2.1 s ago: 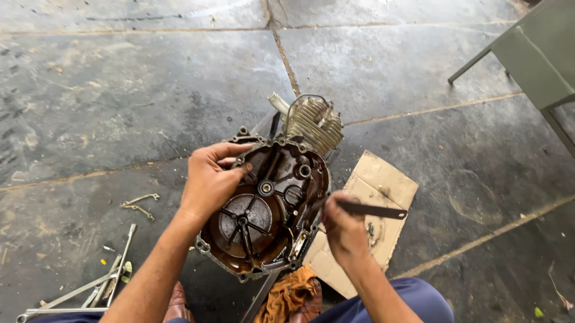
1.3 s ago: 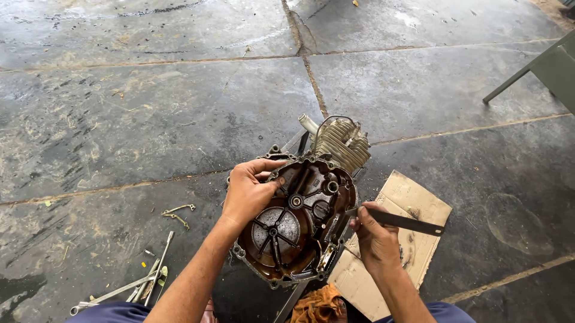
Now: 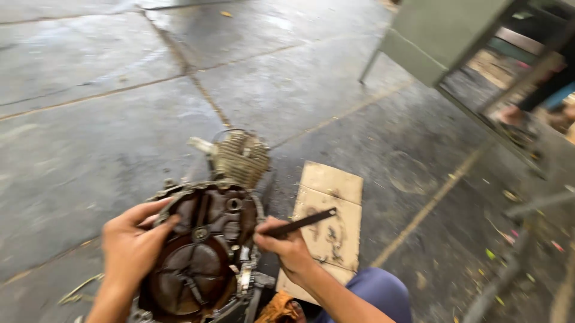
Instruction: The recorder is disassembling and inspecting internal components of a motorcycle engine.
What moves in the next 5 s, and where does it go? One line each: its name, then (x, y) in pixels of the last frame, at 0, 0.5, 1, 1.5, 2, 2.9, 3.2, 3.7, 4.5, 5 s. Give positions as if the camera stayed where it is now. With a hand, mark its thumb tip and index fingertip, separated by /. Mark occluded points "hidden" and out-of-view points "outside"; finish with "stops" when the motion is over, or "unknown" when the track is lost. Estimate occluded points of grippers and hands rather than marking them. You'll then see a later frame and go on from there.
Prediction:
oil-stained engine clutch cover: (198, 255) (208, 251) (206, 254) (200, 252) (208, 249) (207, 242) (209, 242) (209, 243) stops
flat hacksaw blade scraper: (296, 224) (309, 211) (309, 209) (299, 190) (298, 183) (329, 286) outside outside (291, 315) (304, 301)
left hand: (173, 217)/(166, 198) (183, 214)/(180, 194) (180, 217)/(178, 197) (176, 215)/(172, 197) (180, 212)/(174, 194) (175, 211)/(169, 193) (176, 212)/(168, 195) (179, 212)/(172, 194) stops
right hand: (257, 238)/(259, 233) (275, 222)/(275, 217) (273, 227)/(272, 227) (291, 213)/(284, 213) (296, 197)/(288, 195) (312, 263)/(302, 258) outside/(273, 311) (250, 315)/(261, 310) (265, 295)/(271, 291) (269, 294)/(277, 288)

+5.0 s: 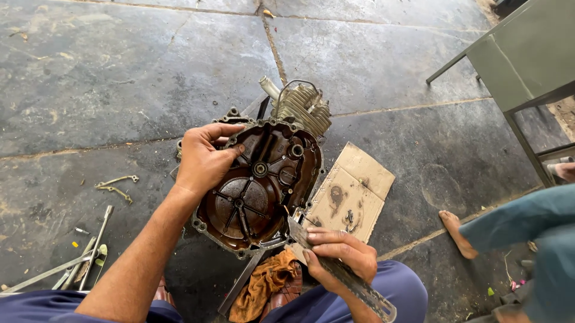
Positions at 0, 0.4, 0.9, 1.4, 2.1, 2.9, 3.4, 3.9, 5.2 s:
flat hacksaw blade scraper: (339, 270) (340, 270) (339, 271) (331, 271) (322, 279) (313, 281) (308, 282) stops
right hand: (306, 251)/(316, 249) (309, 249)/(317, 246) (310, 245)/(318, 244) (307, 243)/(314, 244) (297, 250)/(309, 250) (294, 252)/(303, 255) stops

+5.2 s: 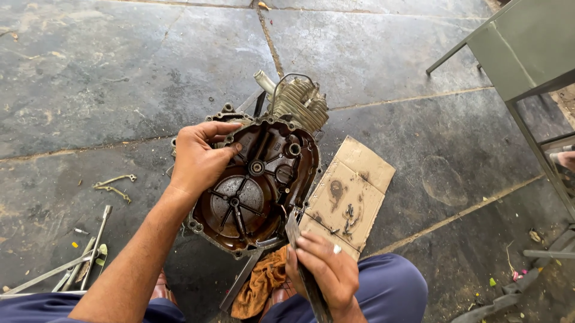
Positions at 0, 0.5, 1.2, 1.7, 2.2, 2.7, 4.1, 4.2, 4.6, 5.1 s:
flat hacksaw blade scraper: (307, 277) (306, 280) (313, 276) (380, 231) (309, 219) (306, 236) (335, 254) (334, 257) (332, 263) (327, 270)
left hand: (240, 144)/(241, 123) (239, 144)/(241, 123) (240, 146)/(242, 124) (238, 142)/(237, 123) (231, 142)/(231, 122) (233, 141)/(232, 121) (231, 145)/(230, 125) stops
right hand: (290, 248)/(298, 251) (288, 252)/(298, 253) (295, 243)/(306, 245) (355, 214)/(362, 208) (300, 233)/(301, 234) (291, 243)/(291, 239) (291, 256)/(300, 246) (287, 256)/(298, 249) (282, 257)/(292, 258) (277, 261)/(287, 260)

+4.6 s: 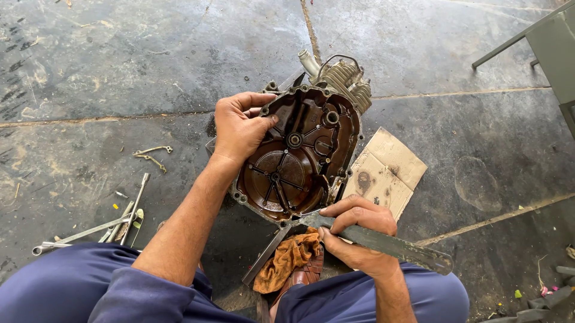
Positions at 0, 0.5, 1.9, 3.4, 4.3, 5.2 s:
flat hacksaw blade scraper: (373, 240) (369, 245) (358, 253) (359, 254) (341, 260) (328, 269)
right hand: (321, 229)/(332, 231) (317, 232)/(328, 232) (307, 234)/(319, 236) (307, 236)/(320, 237) (289, 247)/(303, 244) (280, 245)/(292, 247)

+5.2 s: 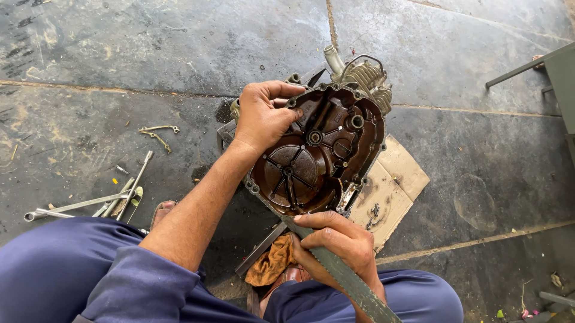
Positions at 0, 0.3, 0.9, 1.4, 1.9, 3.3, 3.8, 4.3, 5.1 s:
flat hacksaw blade scraper: (340, 269) (339, 269) (332, 267) (327, 268) (330, 269) (328, 267) (324, 263) (321, 265) (314, 264)
right hand: (291, 239)/(305, 243) (291, 236)/(305, 241) (289, 236)/(302, 240) (288, 236)/(301, 241) (286, 238)/(300, 243) (285, 231)/(299, 239) (287, 230)/(300, 238) (284, 234)/(298, 242) (276, 230)/(292, 240)

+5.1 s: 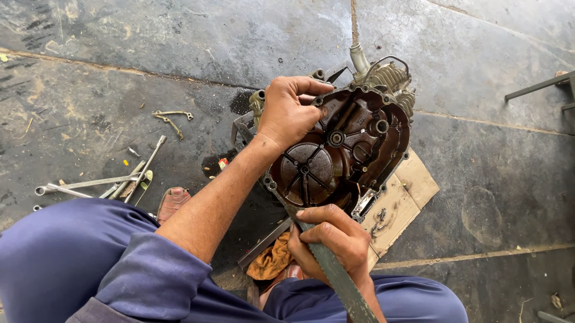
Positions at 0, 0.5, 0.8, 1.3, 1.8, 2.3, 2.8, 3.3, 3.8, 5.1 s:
flat hacksaw blade scraper: (329, 264) (331, 268) (329, 267) (331, 266) (331, 268) (329, 266) (327, 266) (324, 265) (324, 265) (318, 259)
right hand: (292, 227)/(308, 238) (290, 224)/(304, 235) (288, 224)/(303, 235) (288, 222)/(303, 231) (290, 221)/(304, 232) (290, 222)/(304, 233) (286, 219)/(301, 232) (287, 219)/(301, 232) (285, 220)/(299, 229) (280, 214)/(295, 224)

